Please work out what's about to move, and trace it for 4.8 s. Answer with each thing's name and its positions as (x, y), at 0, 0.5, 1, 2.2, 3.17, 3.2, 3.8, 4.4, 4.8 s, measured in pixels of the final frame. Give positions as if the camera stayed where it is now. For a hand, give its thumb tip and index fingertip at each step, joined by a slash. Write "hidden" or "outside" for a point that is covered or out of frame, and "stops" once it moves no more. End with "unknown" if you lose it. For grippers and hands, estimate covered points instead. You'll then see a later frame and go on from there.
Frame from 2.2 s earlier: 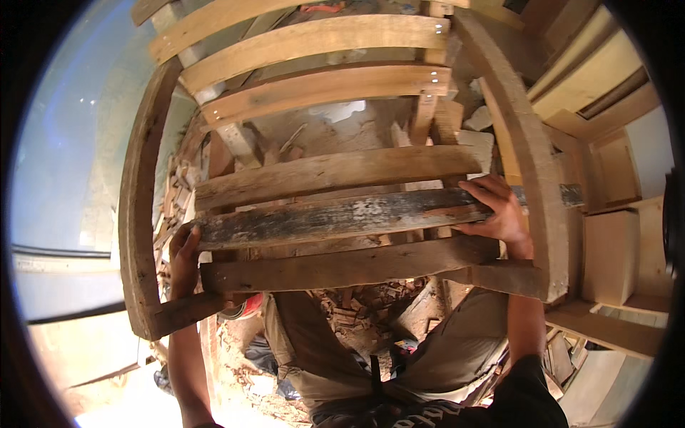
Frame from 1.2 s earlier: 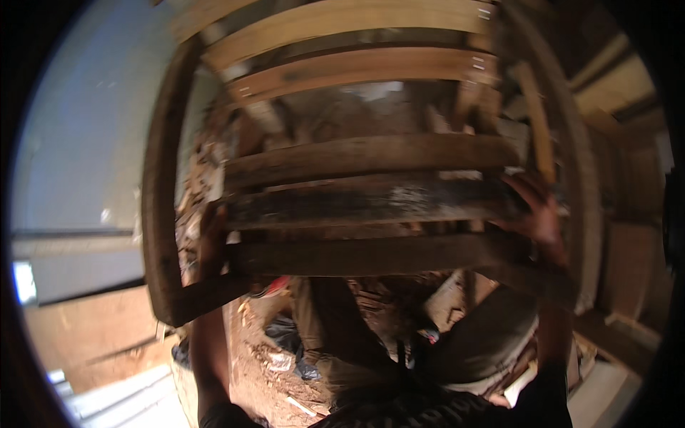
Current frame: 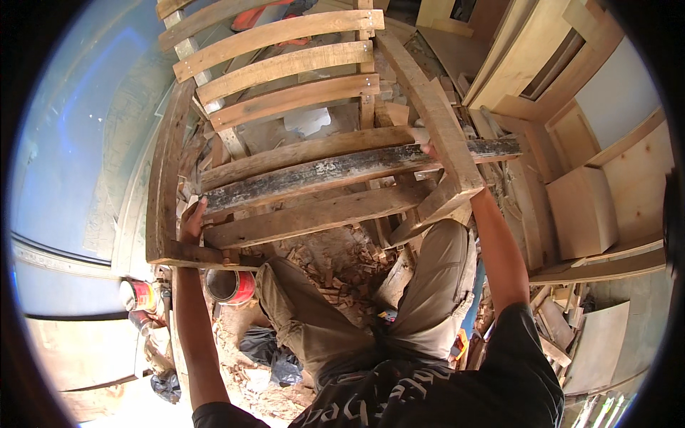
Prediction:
left hand: (202, 198)/(209, 198) (200, 200)/(211, 203) (212, 196)/(218, 198) (204, 192)/(210, 198) (203, 196)/(210, 201) (203, 197)/(211, 202) (204, 193)/(211, 191) (211, 211)/(203, 193) (205, 198)/(207, 194)
right hand: (433, 146)/(431, 139) (427, 166)/(430, 145) (442, 170)/(448, 148) (424, 171)/(423, 139) (414, 177)/(421, 143) (412, 178)/(420, 144) (419, 165)/(423, 142) (413, 173)/(416, 143) (422, 162)/(424, 139)

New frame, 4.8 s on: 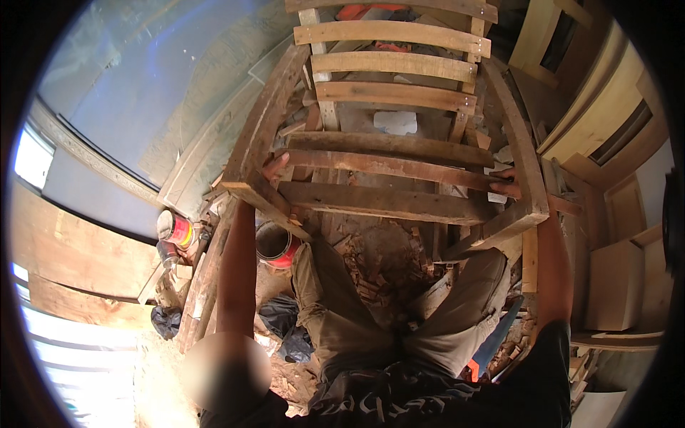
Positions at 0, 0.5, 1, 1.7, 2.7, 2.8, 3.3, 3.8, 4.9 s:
long weathered wooden plank with one black-painted face: (433, 171) (430, 167) (431, 171) (417, 169) (425, 173) stops
left hand: (286, 156)/(285, 155) (288, 158)/(289, 159) (287, 171)/(285, 151) (261, 159)/(265, 157) (281, 161)/(281, 154) (277, 159)/(280, 155) (273, 152)/(279, 157) stops
right hand: (491, 185)/(497, 167) (495, 184)/(506, 163) (496, 180)/(505, 168) (498, 181)/(501, 155) (481, 192)/(487, 168) stops

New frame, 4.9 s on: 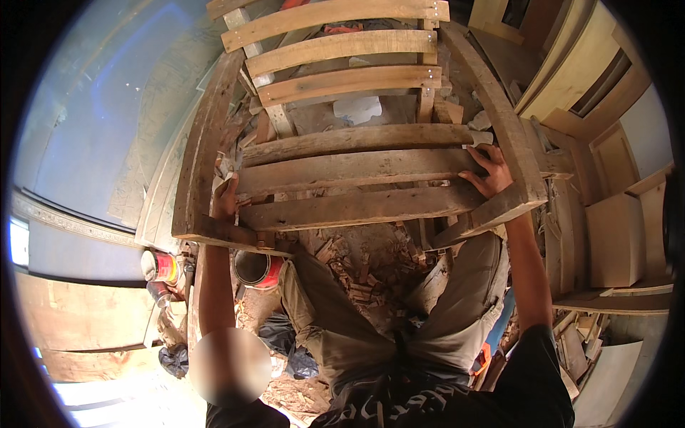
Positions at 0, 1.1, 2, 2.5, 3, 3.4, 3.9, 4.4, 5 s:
long weathered wooden plank with one black-painted face: (398, 166) (397, 163) (395, 164) (387, 159) (413, 163) (420, 163) (427, 157) (418, 159) (414, 166)
handsaw with orange handle: (497, 332) (497, 332) (497, 332) (497, 332) (497, 332) (497, 332) (497, 332) (494, 324) (531, 285)
left hand: (234, 173)/(242, 176) (236, 172)/(243, 175) (232, 175)/(240, 172) (185, 199)/(180, 190) (406, 165)/(402, 159) (457, 171)/(432, 139) (449, 171)/(426, 137) (446, 164)/(433, 135) (459, 172)/(440, 143)
right hand: (462, 175)/(469, 148) (462, 172)/(465, 145) (460, 169)/(462, 143) (450, 169)/(452, 144) (464, 174)/(465, 149) (499, 164)/(502, 150) (491, 299)/(493, 299) (463, 342)/(470, 346) (528, 320)/(523, 322)

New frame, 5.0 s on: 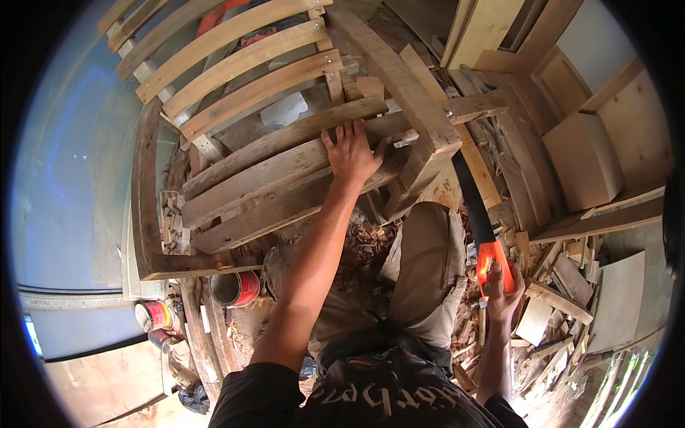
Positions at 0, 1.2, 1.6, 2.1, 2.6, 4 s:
long weathered wooden plank with one black-painted face: (337, 150) (327, 154) (320, 156) (329, 152) stops
handsaw with orange handle: (483, 230) (462, 191) (455, 184) (458, 189) (452, 184) (442, 165)
left hand: (383, 141)/(356, 120) (389, 142)/(378, 117) (390, 142)/(378, 118) (383, 145)/(388, 125) (376, 150)/(394, 129) (376, 147)/(394, 125)
right hand: (498, 265)/(496, 268) (512, 229)/(503, 236) (510, 230)/(499, 234) (502, 236)/(491, 233) (493, 234)/(486, 235) (478, 211)/(473, 212)

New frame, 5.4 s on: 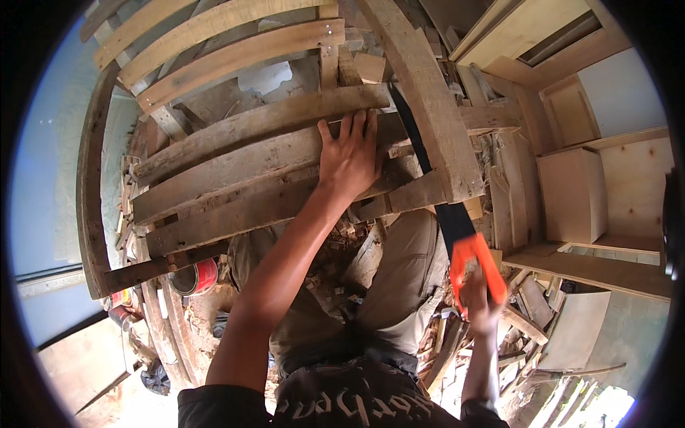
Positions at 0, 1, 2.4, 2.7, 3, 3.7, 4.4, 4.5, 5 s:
long weathered wooden plank with one black-painted face: (316, 143) (323, 140) (192, 113) (184, 117) (177, 122) (192, 115) (346, 123) (357, 123) (350, 128)
handsaw with orange handle: (453, 216) (496, 281) (455, 289) (452, 279) (455, 280) (458, 281) (452, 258) (455, 261) (489, 309)
left hand: (379, 146)/(372, 113) (386, 147)/(373, 110) (207, 125)/(191, 95) (177, 137)/(169, 109) (174, 137)/(169, 111) (190, 139)/(172, 106) (359, 147)/(354, 105) (370, 147)/(365, 105) (387, 147)/(382, 109)
right hand: (473, 274)/(468, 281) (500, 336)/(492, 342) (460, 308)/(451, 315) (459, 301)/(453, 294) (463, 303)/(455, 296) (460, 302)/(458, 294) (422, 285)/(433, 271) (424, 287)/(434, 272) (465, 169)/(473, 126)

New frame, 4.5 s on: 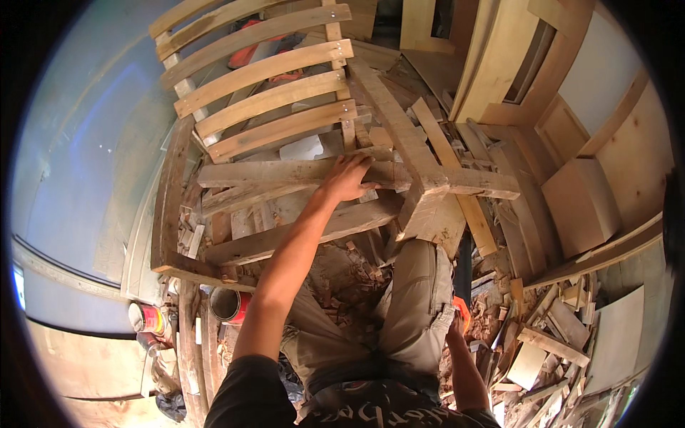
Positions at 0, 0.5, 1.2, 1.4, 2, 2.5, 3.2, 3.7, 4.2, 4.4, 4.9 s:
long weathered wooden plank with one black-painted face: (359, 173) (354, 179) (423, 157) (443, 176) (452, 186) (489, 124) (564, 145) (528, 260) (482, 271) (455, 261) (437, 267)
handsaw with orange handle: (462, 284) (469, 268) stops
left hand: (370, 189)/(363, 160) (383, 189)/(376, 161) (334, 238)/(331, 227) (328, 247)/(327, 236) (318, 225)/(313, 209) (345, 228)/(326, 203) (348, 225)/(328, 204) (349, 224)/(332, 201) (352, 239)/(338, 212) (381, 285)/(372, 252) (394, 285)/(392, 261)
right hand: (441, 321)/(448, 305) (448, 197)/(446, 160) (533, 160)/(536, 137) (542, 191)/(546, 164) (547, 216)/(544, 188) (604, 102)/(594, 71) unknown

